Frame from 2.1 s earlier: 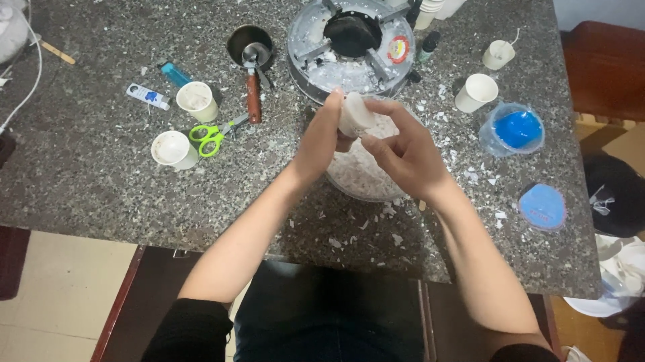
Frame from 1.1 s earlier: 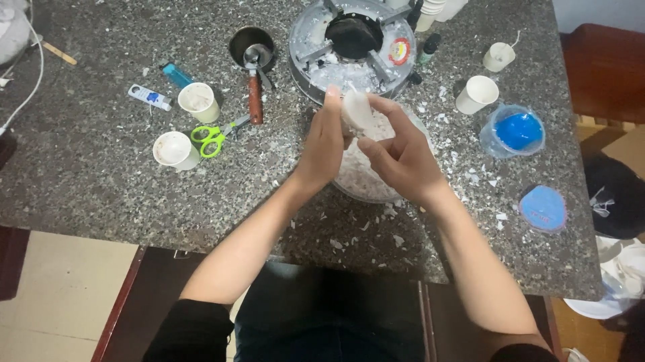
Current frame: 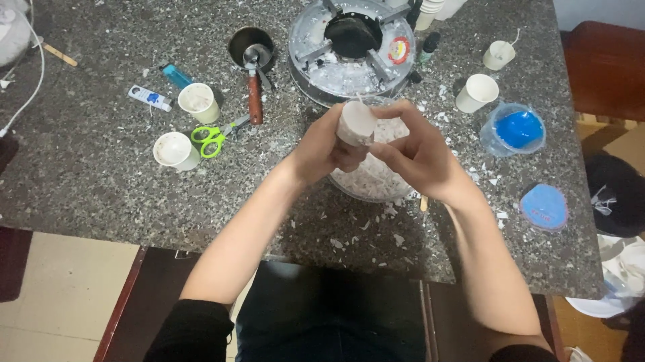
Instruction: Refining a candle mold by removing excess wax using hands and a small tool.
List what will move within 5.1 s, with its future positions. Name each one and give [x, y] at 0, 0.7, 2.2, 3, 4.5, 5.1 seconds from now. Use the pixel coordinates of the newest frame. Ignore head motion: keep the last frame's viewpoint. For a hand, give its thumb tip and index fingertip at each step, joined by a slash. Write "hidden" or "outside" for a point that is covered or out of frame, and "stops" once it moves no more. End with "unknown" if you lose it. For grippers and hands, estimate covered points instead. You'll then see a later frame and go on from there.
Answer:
white wax candle: [356, 125] [354, 120] hidden [373, 117] [342, 101] [351, 98]
small metal blade: [367, 147] [361, 140] hidden [382, 161] [389, 97] [391, 100]
left hand: [360, 98]/[358, 138] [333, 93]/[354, 136] [379, 140]/[386, 159] [374, 122]/[379, 143] [339, 94]/[342, 96] [347, 90]/[353, 85]
right hand: [378, 146]/[371, 114] [366, 144]/[366, 116] [385, 134]/[383, 142] [421, 120]/[396, 97] [398, 111]/[402, 107] [397, 112]/[391, 97]

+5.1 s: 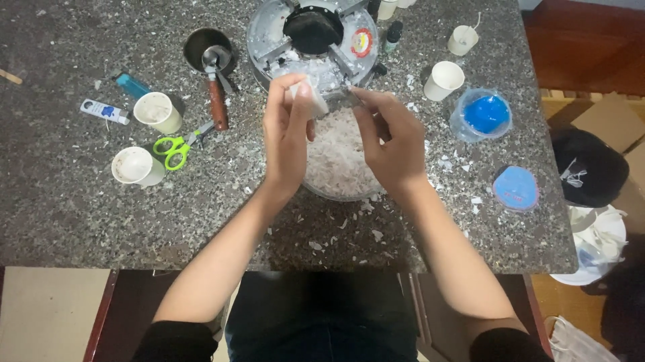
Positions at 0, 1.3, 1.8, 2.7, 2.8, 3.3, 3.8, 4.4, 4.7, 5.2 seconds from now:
white wax candle: [310, 99] [331, 93] [322, 102] [326, 110] [321, 105] [325, 108] [326, 111] [313, 102] [329, 114] [325, 112]
small metal blade: [352, 97] hidden [337, 123] [348, 115] [346, 117] [336, 127] [341, 123] [353, 108] stops
left hand: [305, 91]/[312, 84] [324, 106]/[338, 65] [323, 98]/[337, 81] [317, 101]/[340, 95] [318, 97]/[336, 94] [320, 102]/[338, 93] [324, 100]/[343, 104] [308, 91]/[328, 93] [330, 102]/[347, 98] [322, 101]/[340, 99]
right hand: [359, 109]/[351, 94] [373, 102]/[358, 84] [337, 126]/[341, 94] [353, 114]/[345, 107] [341, 129]/[340, 99] [337, 132]/[336, 94] [344, 126]/[338, 106] [359, 112]/[354, 108] [361, 110]/[355, 117] [362, 113]/[358, 124]

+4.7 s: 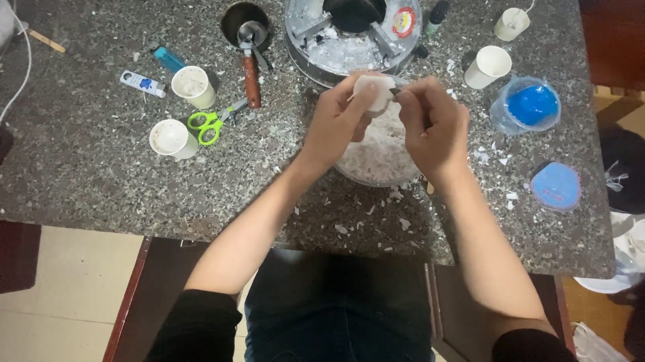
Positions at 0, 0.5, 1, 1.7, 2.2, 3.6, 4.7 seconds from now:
small metal blade: [395, 92] [396, 93] [385, 102] [392, 96] [392, 97] [388, 103] [390, 103]
right hand: [405, 92]/[398, 99] [406, 95]/[400, 107] [389, 102]/[386, 118] [401, 99]/[394, 114] [400, 97]/[393, 113] [394, 102]/[389, 124] [397, 103]/[387, 121]

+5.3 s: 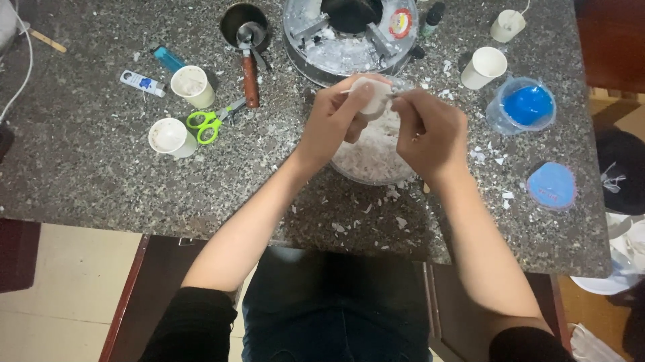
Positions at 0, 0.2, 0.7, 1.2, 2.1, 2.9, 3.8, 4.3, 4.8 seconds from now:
white wax candle: [371, 98] [369, 97] [371, 99] [370, 97] [364, 102] [366, 88] [363, 94] [364, 97] [359, 87]
small metal blade: [392, 97] [394, 95] [387, 103] [393, 98] [380, 107] [397, 94] [386, 98] [377, 108] [382, 100]
left hand: [371, 84]/[392, 84] [370, 83]/[391, 84] [372, 84]/[394, 83] [368, 82]/[391, 85] [362, 83]/[383, 93] [374, 88]/[385, 86] [360, 81]/[379, 91] [356, 82]/[377, 95] [351, 78]/[377, 81]
right hand: [402, 96]/[394, 110] [404, 94]/[396, 108] [395, 101]/[389, 123] [402, 98]/[391, 119] [386, 108]/[381, 123] [400, 105]/[384, 108] [394, 103]/[383, 108] [385, 111]/[374, 131] [391, 104]/[379, 123]

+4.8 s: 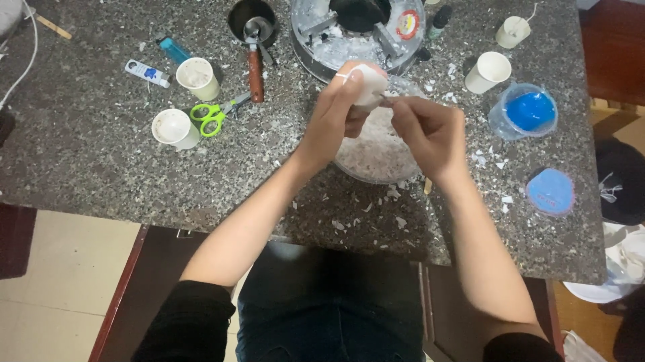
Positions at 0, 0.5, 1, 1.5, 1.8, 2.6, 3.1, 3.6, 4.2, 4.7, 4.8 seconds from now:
white wax candle: [367, 85] [368, 82] [370, 84] [371, 87] [371, 84] [354, 64] [361, 69] [368, 78] stops
small metal blade: [388, 100] [381, 110] [384, 109] [386, 108] [383, 107] [400, 81] [392, 94] [385, 103] [386, 104] [381, 109] [380, 110]
left hand: [359, 75]/[385, 80] [359, 74]/[387, 68] [358, 77]/[391, 66] [365, 78]/[386, 67] [367, 75]/[389, 72] [351, 70]/[366, 50] [357, 74]/[375, 59] [365, 75]/[390, 69] [372, 80]/[395, 79] [362, 72]/[392, 62] [362, 72]/[393, 66]
right hand: [397, 103]/[384, 122] [385, 115]/[393, 68] [386, 116]/[390, 72] [395, 115]/[386, 75] [390, 112]/[383, 82] [409, 103]/[403, 82] [400, 102]/[388, 86] [397, 112]/[390, 73] [392, 112]/[392, 97] [386, 115]/[382, 73] [387, 117]/[382, 76]

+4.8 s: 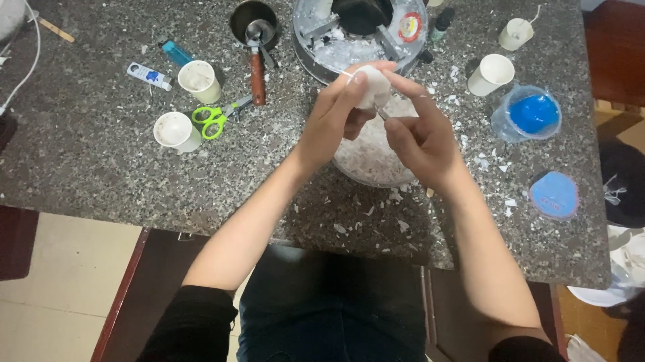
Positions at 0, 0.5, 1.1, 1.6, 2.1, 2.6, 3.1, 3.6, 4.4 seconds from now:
white wax candle: [370, 86] [369, 85] [371, 94] [375, 95] [366, 95] [365, 101] [366, 107] [370, 98] [365, 100]
small metal blade: [382, 114] [384, 108] [388, 102] [398, 100] [391, 104] [391, 103] [375, 125] [392, 103] [386, 106]
left hand: [364, 76]/[395, 69] [360, 70]/[392, 69] [362, 76]/[391, 80] [376, 80]/[397, 93] [369, 76]/[390, 89] [358, 77]/[383, 99] [370, 80]/[382, 107] [367, 85]/[386, 93] [367, 82]/[381, 103]
right hand: [390, 121]/[384, 79] [393, 116]/[387, 82] [395, 109]/[388, 110] [409, 110]/[397, 115] [402, 107]/[389, 115] [404, 109]/[389, 113] [383, 125]/[378, 130] [395, 116]/[392, 117] [393, 114]/[390, 115]

